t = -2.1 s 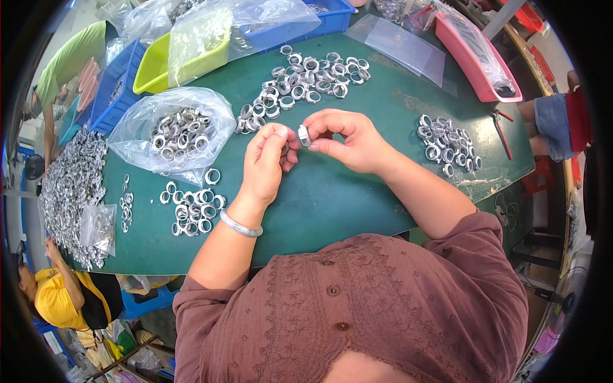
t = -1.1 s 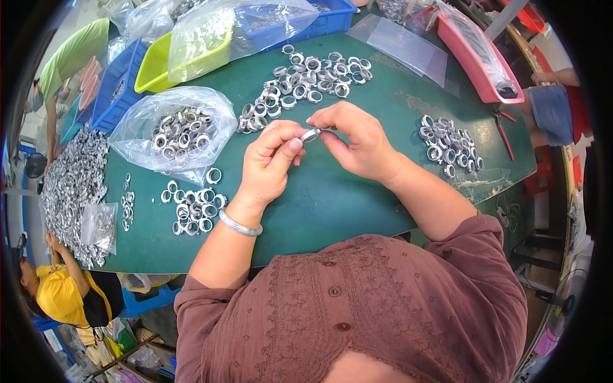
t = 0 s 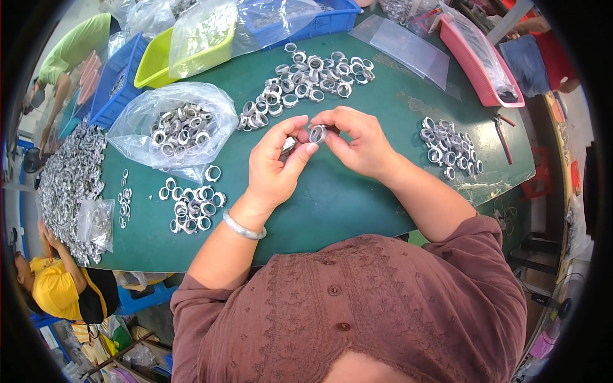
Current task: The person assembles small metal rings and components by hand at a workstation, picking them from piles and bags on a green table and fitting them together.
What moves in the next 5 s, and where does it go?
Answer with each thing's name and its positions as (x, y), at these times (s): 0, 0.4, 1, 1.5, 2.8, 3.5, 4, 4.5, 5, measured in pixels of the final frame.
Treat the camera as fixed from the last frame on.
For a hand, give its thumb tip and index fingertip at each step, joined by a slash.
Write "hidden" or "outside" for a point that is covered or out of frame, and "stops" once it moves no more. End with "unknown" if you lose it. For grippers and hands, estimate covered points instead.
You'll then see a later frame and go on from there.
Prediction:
silver metal ring: (317, 134) (317, 137) (294, 140) hidden hidden hidden hidden hidden hidden
silver metal ring: (316, 95) (316, 95) (316, 95) (303, 120) (306, 131) (305, 132) (292, 146) hidden hidden
silver metal ring: (302, 91) (302, 91) (302, 91) (302, 91) (302, 91) (302, 91) (305, 89) (307, 125) (304, 132)
left hand: (313, 147)/(306, 120) (317, 150)/(309, 117) (292, 143)/(298, 126) (298, 130)/(301, 122) (300, 138)/(309, 126) (301, 141)/(308, 122) (290, 131)/(297, 124) (305, 139)/(303, 115) (309, 144)/(303, 117)
right hand: (325, 133)/(318, 123) (324, 136)/(316, 125) (331, 107)/(325, 99) (312, 125)/(310, 125) (320, 137)/(313, 116) (326, 114)/(323, 97) (311, 100)/(307, 93) (315, 132)/(309, 133) (318, 139)/(310, 129)

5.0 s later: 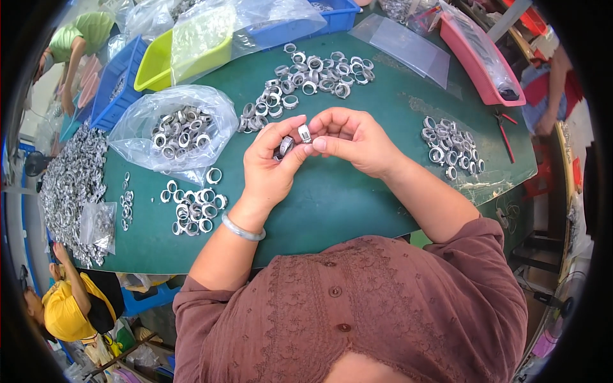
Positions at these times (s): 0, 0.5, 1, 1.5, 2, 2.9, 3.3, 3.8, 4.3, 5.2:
silver metal ring: (305, 133) (313, 131) (309, 139) (305, 135) (293, 152) hidden hidden hidden hidden hidden
silver metal ring: (309, 87) (309, 87) (309, 87) (309, 87) (309, 87) (305, 130) (305, 133) (304, 134) (308, 140) hidden
left hand: (310, 145)/(303, 118) (305, 140)/(305, 128) (302, 147)/(309, 129) (301, 147)/(306, 125) (278, 130)/(297, 125) (306, 144)/(305, 121) (309, 148)/(304, 116) (300, 140)/(308, 127) (301, 156)/(308, 121) (180, 111)/(171, 99)
right hand: (318, 140)/(310, 131) (319, 145)/(311, 123) (324, 143)/(316, 104) (331, 125)/(322, 93) (318, 92)/(319, 83) (317, 129)/(313, 120) (317, 136)/(310, 134) (318, 147)/(315, 137) (322, 142)/(324, 120) (347, 86)/(344, 73)

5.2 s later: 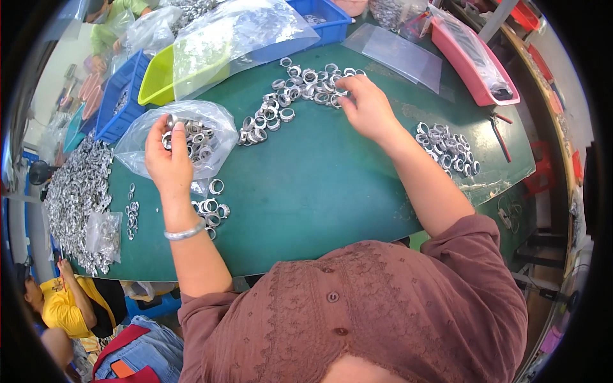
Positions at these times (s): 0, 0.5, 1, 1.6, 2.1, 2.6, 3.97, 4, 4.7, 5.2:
silver metal ring: hidden (309, 93) (291, 145) (299, 158) (339, 233) hidden (159, 229) stops
silver metal ring: (286, 114) (286, 114) (286, 114) (286, 114) (286, 114) (305, 124) (310, 136) (309, 137) (308, 143) (304, 143)
left hand: (184, 125)/(175, 113) (260, 139)/(258, 127) (302, 154)/(297, 130) (306, 169)/(301, 149) (333, 237)/(338, 227) (198, 214)/(191, 204) (312, 149)/(308, 125) (311, 150)/(308, 126) (311, 158)/(304, 129) (292, 146)/(308, 139)
right hand: (342, 97)/(339, 84) (318, 93)/(312, 90) (308, 152)/(302, 145) (315, 145)/(310, 142) (302, 122)/(296, 112) (319, 125)/(320, 120) (317, 147)/(310, 147) (316, 149)/(309, 148) stops

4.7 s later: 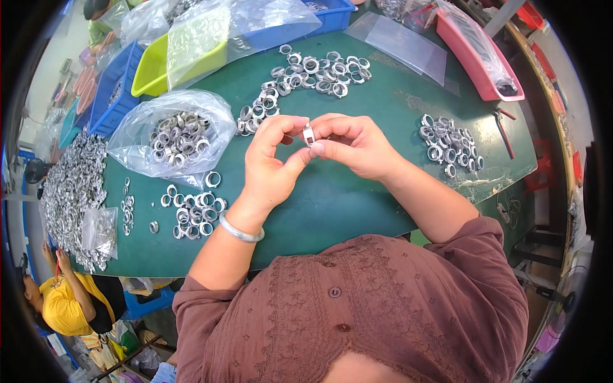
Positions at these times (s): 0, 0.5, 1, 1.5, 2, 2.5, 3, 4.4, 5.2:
silver metal ring: (308, 135) (304, 136) (304, 140) (300, 135) (283, 157) (274, 150) hidden hidden hidden
silver metal ring: (340, 89) (340, 89) (335, 89) (331, 89) (324, 95) (297, 130) (305, 138) (298, 132) (296, 140)
left hand: (310, 150)/(303, 120) (291, 137)/(307, 130) (297, 153)/(308, 122) (293, 144)/(305, 122) (296, 136)/(300, 122) (308, 141)/(299, 119) (305, 150)/(304, 124) (292, 141)/(311, 123) (307, 152)/(302, 124)
right hand: (318, 145)/(309, 140) (316, 145)/(310, 138) (334, 117)/(330, 110) (337, 100)/(330, 90) (329, 101)/(323, 83) (321, 136)/(308, 110) (312, 145)/(304, 126) (330, 111)/(326, 89) (334, 95)/(330, 84)

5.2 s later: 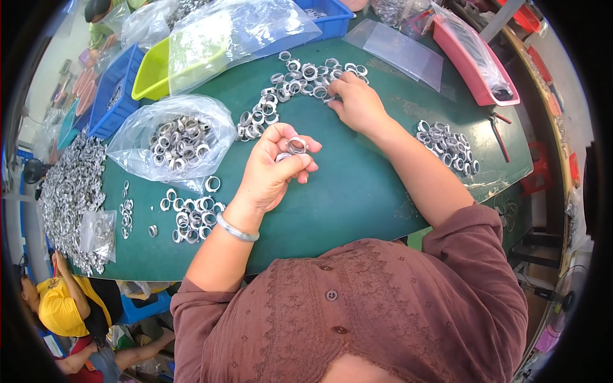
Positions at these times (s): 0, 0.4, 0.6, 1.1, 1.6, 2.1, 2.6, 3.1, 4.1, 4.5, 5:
silver metal ring: (297, 146) (283, 161) (282, 159) (277, 154) (277, 155) hidden hidden hidden hidden hidden hidden
silver metal ring: (320, 92) (316, 93) (299, 112) (300, 138) (307, 136) (300, 143) (309, 154) (308, 152) (304, 152) (304, 148) (298, 160)
silver metal ring: (327, 96) (327, 96) (327, 96) (327, 96) (327, 96) (330, 101) (332, 104) (331, 108) (323, 110) stops
left hand: (307, 158)/(303, 130) (286, 134)/(297, 134) (289, 129)/(297, 122) (308, 152)/(302, 124) (304, 153)/(293, 125) (291, 152)/(307, 132) (306, 173)/(311, 136) (307, 170)/(309, 136) (304, 170)/(303, 133) (311, 162)/(300, 140) (317, 161)/(306, 138)
right hand: (333, 102)/(330, 91) (319, 102)/(319, 97) (311, 124)/(310, 118) (314, 143)/(306, 122) (314, 149)/(305, 126) (324, 122)/(315, 95) (336, 111)/(330, 99) (337, 113)/(333, 100) (331, 118)/(328, 102) stops

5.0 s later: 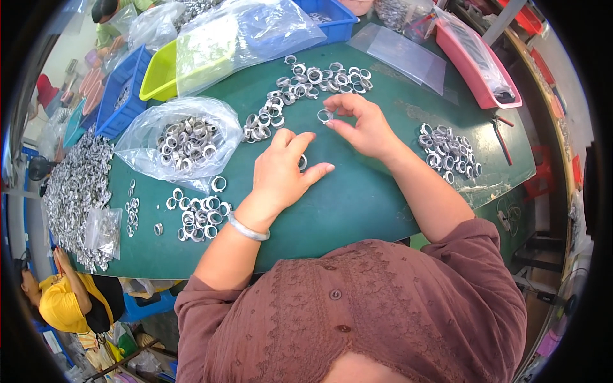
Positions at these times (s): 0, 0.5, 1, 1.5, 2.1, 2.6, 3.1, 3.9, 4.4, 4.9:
silver metal ring: (325, 116) (322, 120) (328, 125) (321, 131) (307, 143) (306, 138) (305, 149) (288, 149) hidden hidden
silver metal ring: hidden hidden hidden hidden (313, 92) (313, 92) (313, 92) (312, 92) (300, 115) (307, 136)
left hand: (320, 163)/(310, 140) (303, 164)/(292, 156) (288, 168)/(275, 157) (298, 147)/(309, 137) (300, 142)/(311, 145) (306, 149)/(306, 123) (307, 165)/(306, 141) (278, 138)/(291, 130) (282, 127)/(301, 130) (306, 147)/(311, 139)
right hand: (331, 123)/(327, 104) (326, 130)/(320, 104) (331, 135)/(319, 98) (324, 144)/(316, 102) (317, 153)/(306, 116) (320, 152)/(315, 111) (320, 156)/(314, 111) (315, 102)/(312, 83) (307, 124)/(297, 106) (314, 135)/(304, 109)

